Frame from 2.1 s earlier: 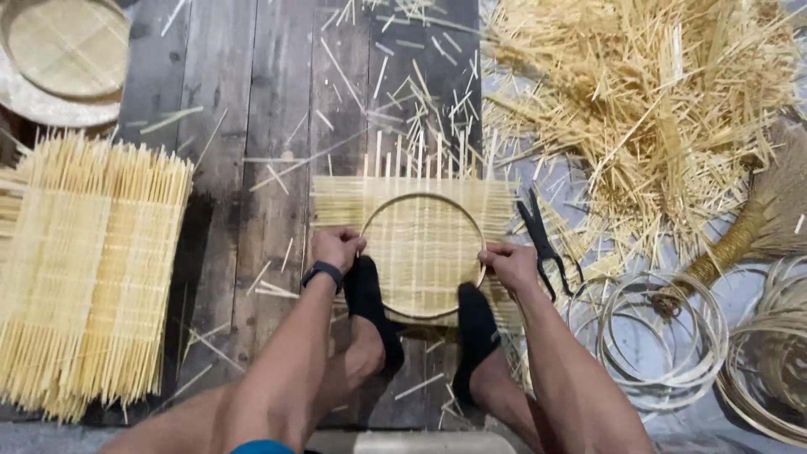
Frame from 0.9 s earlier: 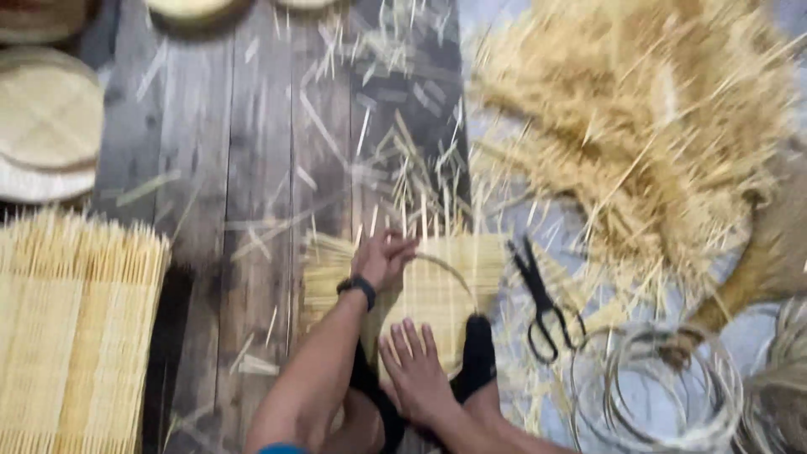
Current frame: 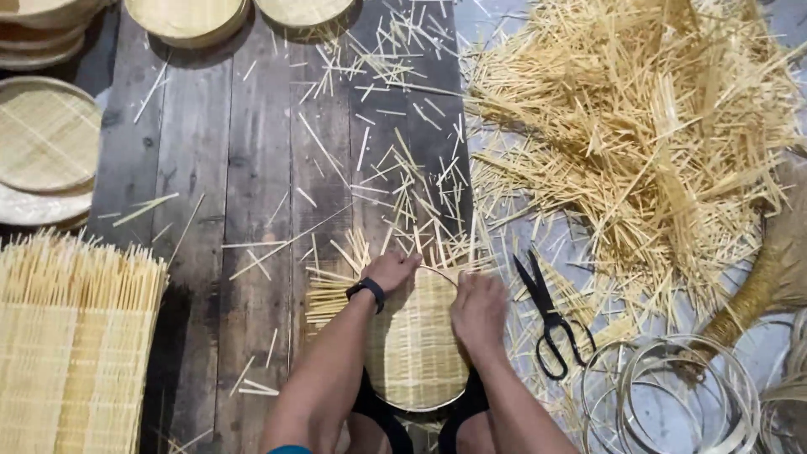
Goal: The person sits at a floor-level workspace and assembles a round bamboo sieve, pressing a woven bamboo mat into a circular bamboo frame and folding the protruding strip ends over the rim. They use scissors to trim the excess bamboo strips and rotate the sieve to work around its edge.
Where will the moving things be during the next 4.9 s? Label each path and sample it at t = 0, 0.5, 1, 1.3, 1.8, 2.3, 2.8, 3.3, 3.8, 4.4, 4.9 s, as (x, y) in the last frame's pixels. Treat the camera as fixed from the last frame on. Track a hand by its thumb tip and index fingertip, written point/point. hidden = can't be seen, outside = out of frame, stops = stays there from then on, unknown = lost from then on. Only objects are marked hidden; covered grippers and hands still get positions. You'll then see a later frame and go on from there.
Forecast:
woven bamboo mat: (416, 334) (414, 329) (419, 326) (399, 319) (411, 310) (409, 297) (410, 305) stops
thin bamboo hoop: (419, 338) (415, 331) (419, 326) (407, 334) (413, 309) (410, 292) (413, 300) (414, 302) (418, 312) stops
round wooden mold with block handle: hidden hidden hidden (415, 360) (414, 310) (410, 296) (412, 302) (415, 304) (419, 312) stops
black scissors: (550, 317) (550, 317) (550, 317) (550, 317) (530, 317) (554, 372) (505, 321) (491, 301) (499, 293) (475, 277) (466, 274)
left hand: (418, 254)/(406, 268) (385, 265)/(384, 272) (392, 270)/(384, 278) (436, 325)/(417, 315) (423, 338)/(414, 269) (433, 295)/(399, 259) (440, 305)/(397, 271) (441, 312)/(401, 276) (437, 322)/(407, 275) (458, 317)/(417, 279) (442, 340)/(429, 290)
right hand: (450, 274)/(451, 276) (453, 267)/(454, 283) (514, 268)/(530, 260) (594, 318)/(599, 320) (530, 346)/(548, 336) (538, 379)/(563, 386) (503, 341)/(538, 344) (491, 322)/(527, 326) (510, 300)/(525, 296) (506, 294)/(519, 280) (493, 287)/(505, 276)

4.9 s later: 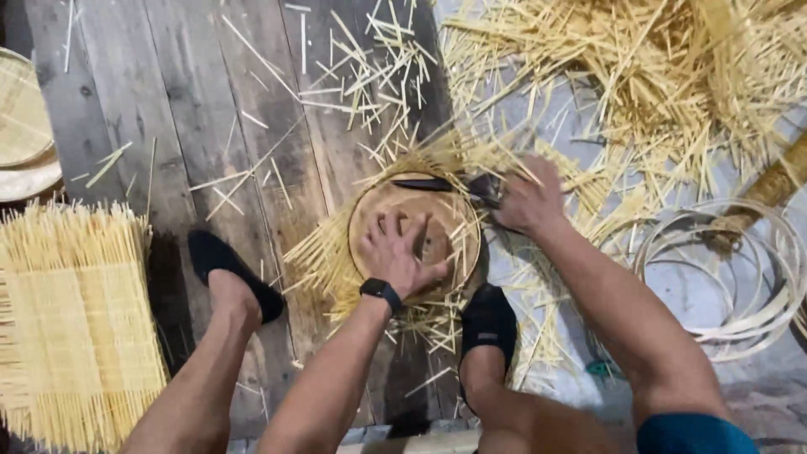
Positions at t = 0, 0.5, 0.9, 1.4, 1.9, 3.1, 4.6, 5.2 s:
woven bamboo mat: (410, 237) (405, 239) (410, 244) (409, 244) (406, 253) (410, 257) (429, 269) (424, 272)
thin bamboo hoop: (415, 237) (409, 240) (414, 247) (411, 246) (406, 254) (410, 257) (429, 269) (424, 272)
round wooden mold with block handle: (415, 237) (409, 240) (414, 249) (412, 247) (407, 255) (411, 258) (432, 272) (424, 275)
black scissors: (469, 188) (453, 183) (459, 190) (460, 193) (465, 201) (463, 199) (559, 194) (559, 194)
left hand: (442, 268)/(424, 216) (440, 261)/(421, 226) (427, 287)/(434, 240) (428, 268)/(387, 215) (424, 282)/(414, 219) (437, 289)/(433, 252) (432, 201)/(420, 200) (366, 256)/(362, 259)
right hand: (502, 199)/(516, 183) (505, 201)/(520, 179) (508, 194)/(524, 188) (502, 204)/(518, 196) (510, 218)/(515, 197) (494, 212)/(504, 187) (477, 236)/(485, 236) (483, 268)/(485, 272)

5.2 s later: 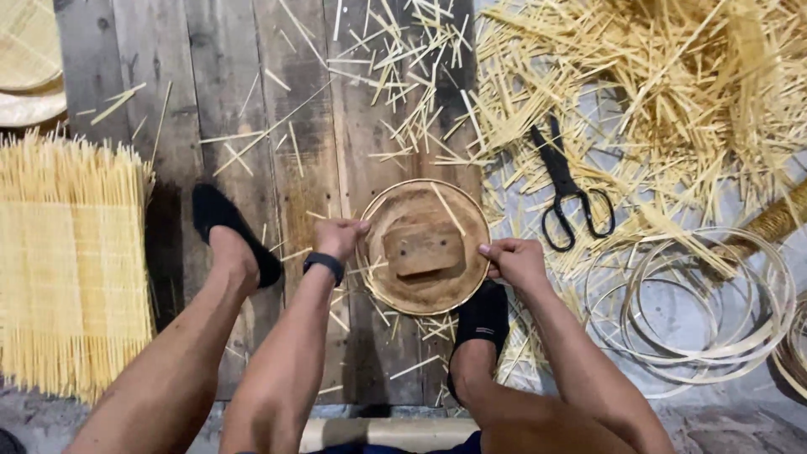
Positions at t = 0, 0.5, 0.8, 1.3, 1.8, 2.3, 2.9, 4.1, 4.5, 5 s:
woven bamboo mat: (422, 246) (425, 228) (426, 220) (425, 215) (454, 204) (410, 254) (407, 248) hidden hidden hidden
thin bamboo hoop: (422, 246) (425, 228) (426, 220) (425, 215) (457, 209) (411, 261) (405, 252) hidden hidden hidden
round wooden mold with block handle: (422, 248) (422, 229) (425, 223) (423, 219) (465, 235) (381, 301) (392, 290) (396, 244) (382, 251) (374, 238)
woven bamboo mat: (66, 262) (66, 262) (66, 262) (66, 262) (66, 262) (66, 262) (66, 262) (66, 262) (81, 279) (68, 273)
left hand: (366, 224)/(361, 227) (391, 268)/(395, 260) (397, 264)/(399, 255) (405, 268)/(395, 251) (401, 266)/(396, 237) (407, 230)/(407, 198) (374, 226)/(386, 222) (363, 208)/(362, 200) (190, 271)/(133, 269) (149, 266)/(141, 261)
right hand: (482, 247)/(483, 251) (473, 258)/(472, 262) (475, 255)/(473, 261) (486, 244)/(482, 259) (496, 231)/(466, 230) (436, 267)/(427, 244) (473, 264)/(463, 249) (490, 236)/(472, 232) (481, 256)/(466, 258) (491, 247)/(480, 252)

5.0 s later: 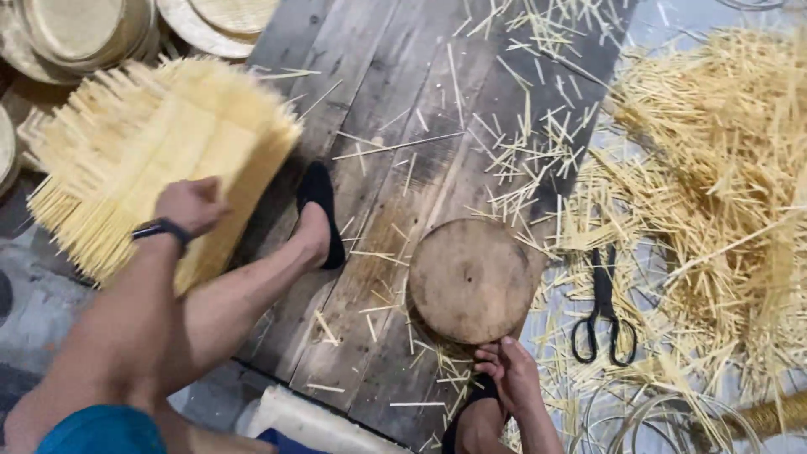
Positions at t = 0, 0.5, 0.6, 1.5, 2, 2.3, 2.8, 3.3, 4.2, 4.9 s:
woven bamboo mat: (183, 170) (187, 157) (187, 160) (434, 170) (474, 277) (482, 272) (486, 267) (488, 278) (527, 301) (527, 301)
thin bamboo hoop: hidden hidden hidden hidden hidden hidden hidden outside (587, 337) (572, 340)
left hand: (223, 200)/(213, 192) (250, 225)/(214, 191) (249, 226)/(216, 189) (410, 256)/(444, 240) (460, 328)/(443, 293) (451, 296)/(433, 258) (462, 328)/(495, 298) (471, 328)/(502, 306) (529, 213)/(551, 240) (510, 241)/(517, 261)
right hand: (507, 339)/(493, 339) (514, 331)/(499, 331) (515, 330)/(500, 331) (628, 329)/(577, 311) (541, 331)/(544, 325) (528, 327)/(563, 314) (518, 324)/(548, 310) (638, 452)/outside (687, 384)/(706, 349) (698, 279)/(668, 284)

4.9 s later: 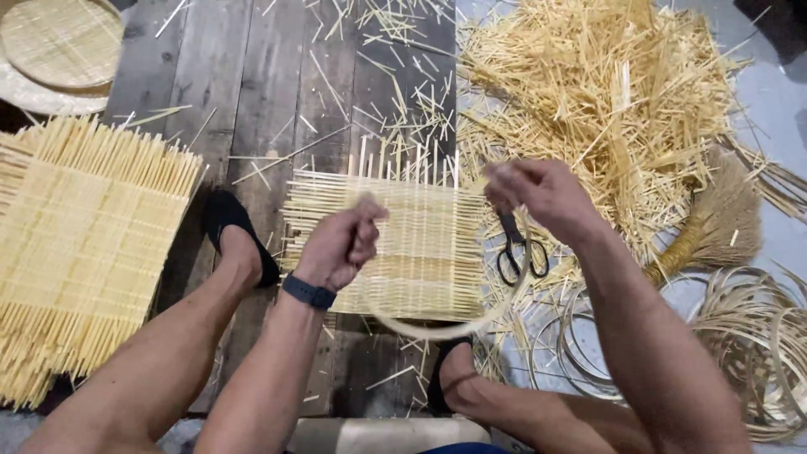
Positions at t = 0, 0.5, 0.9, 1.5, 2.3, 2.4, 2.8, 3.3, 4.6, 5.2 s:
woven bamboo mat: (397, 246) (397, 246) (397, 246) (397, 246) (397, 246) (397, 246) (397, 246) (397, 246) (395, 202) (387, 230)
thin bamboo hoop: (441, 262) (425, 250) (412, 245) (384, 234) (386, 245) (388, 247) (391, 260) (394, 261) (395, 253) (391, 269)
left hand: (363, 203)/(376, 218) (350, 171)/(364, 190) (347, 162)/(340, 187) (322, 223)/(318, 216) (328, 246)/(322, 233) (327, 249)/(322, 236) (333, 262)/(327, 252) (336, 252)/(329, 252) (392, 199)/(389, 196) (394, 204)/(378, 221)
right hand: (500, 174)/(490, 189) (504, 182)/(477, 197) (499, 186)/(508, 231) (451, 223)/(455, 218) (442, 239)/(446, 234) (444, 239)/(448, 232) (448, 248)/(453, 245) (448, 250)/(452, 250) (393, 248)/(390, 236) (405, 209)/(407, 209)

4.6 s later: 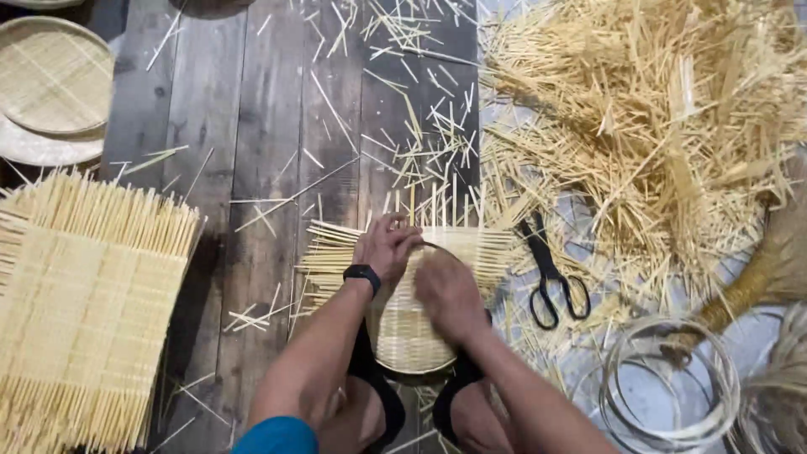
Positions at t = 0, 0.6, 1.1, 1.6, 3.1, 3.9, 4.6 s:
round wooden mold with block handle: hidden hidden hidden hidden (399, 275) (413, 281) (422, 274)
black scissors: (549, 271) (549, 271) (549, 271) (549, 271) (524, 280) (585, 357) (639, 263)
woven bamboo mat: (414, 290) (409, 318) (404, 315) (390, 313) (416, 278) (427, 279) (449, 270)
thin bamboo hoop: (422, 306) (418, 322) (413, 320) (406, 319) (397, 273) (414, 279) (423, 272)
left hand: (418, 242)/(415, 236) (421, 246)/(405, 261) (413, 240)/(392, 225) (359, 252)/(358, 267) (399, 305)/(398, 263) (431, 302)/(400, 247) (436, 303)/(400, 246)
right hand: (420, 303)/(415, 289) (432, 258)/(435, 255) (438, 249)/(440, 250) (365, 246)/(378, 251) (533, 320)/(549, 301) (561, 378)/(564, 394) (642, 289)/(673, 306)

